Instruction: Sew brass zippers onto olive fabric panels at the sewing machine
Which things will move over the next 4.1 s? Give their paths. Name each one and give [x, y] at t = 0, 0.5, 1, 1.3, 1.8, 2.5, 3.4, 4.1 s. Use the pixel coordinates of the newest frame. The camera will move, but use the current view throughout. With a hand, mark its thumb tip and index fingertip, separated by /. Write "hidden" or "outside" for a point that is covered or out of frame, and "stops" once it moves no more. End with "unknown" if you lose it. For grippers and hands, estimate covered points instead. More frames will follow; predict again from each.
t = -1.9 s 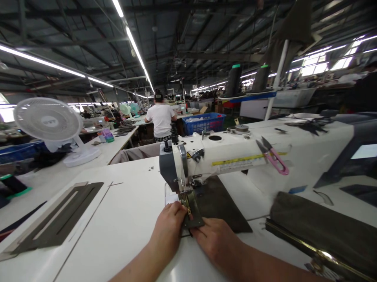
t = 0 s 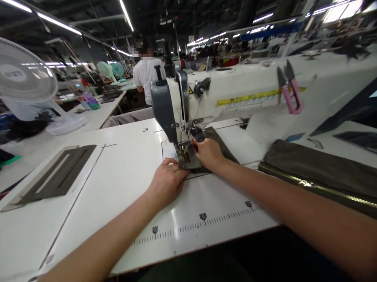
olive fabric panel with brass zipper: [197, 155] [197, 159] [196, 157] [200, 152] [205, 151] [204, 150] [201, 141] [200, 144]
left hand: [184, 175]/[191, 175] [185, 175]/[190, 178] [187, 178]/[191, 179] [180, 185]/[176, 175] [183, 181]/[188, 178] [184, 180]/[189, 178] [178, 164]/[185, 161] [179, 163]/[181, 164]
right hand: [191, 147]/[192, 149] [191, 147]/[194, 147] [192, 151]/[192, 154] [196, 176]/[188, 174] [196, 174]/[188, 174] [198, 175]/[188, 174] [192, 160]/[192, 161] [190, 160]/[182, 157]

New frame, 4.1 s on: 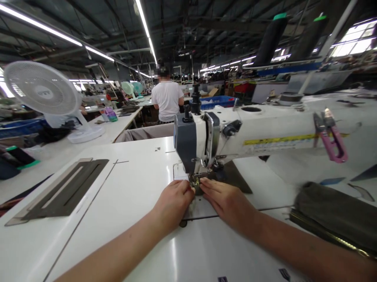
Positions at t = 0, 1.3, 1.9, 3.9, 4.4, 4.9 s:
olive fabric panel with brass zipper: [218, 175] [221, 173] [239, 215] [240, 192] [235, 205] [231, 203]
left hand: [193, 195]/[195, 195] [191, 189]/[191, 193] [211, 237]/[221, 230] [286, 267]/[293, 240] [193, 193]/[198, 191] [192, 193]/[197, 191]
right hand: [207, 194]/[197, 187] [203, 188]/[198, 187] outside unknown

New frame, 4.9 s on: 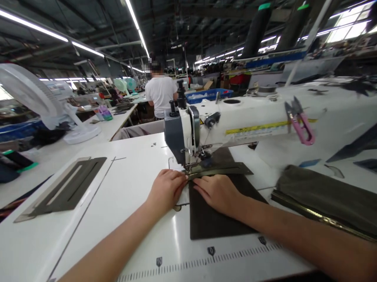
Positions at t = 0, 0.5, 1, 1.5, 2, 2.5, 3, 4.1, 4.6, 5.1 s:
olive fabric panel with brass zipper: [219, 188] [222, 186] [221, 183] [222, 183] [220, 182] [219, 181] [208, 207] [208, 214] [225, 183] [225, 207]
left hand: [185, 182]/[190, 180] [186, 182]/[189, 182] [184, 179]/[187, 181] [185, 180]/[187, 182] [186, 178]/[186, 181] [186, 176]/[186, 179] [182, 209]/[193, 210] [203, 191]/[202, 192] [190, 175]/[188, 179] [188, 205]/[192, 212]
right hand: [195, 186]/[193, 184] [198, 186]/[192, 176] [196, 184]/[191, 175] [197, 181]/[192, 176] [196, 177]/[191, 177] [194, 176]/[190, 177] [225, 242]/[211, 219] [240, 203]/[232, 211] [207, 202]/[207, 197] [210, 169]/[207, 163]

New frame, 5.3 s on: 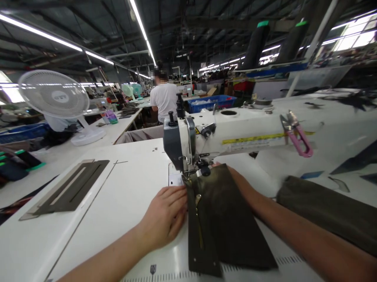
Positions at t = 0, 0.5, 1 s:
right hand: [213, 178]/[208, 171] [215, 165]/[210, 170] [219, 168]/[215, 175]

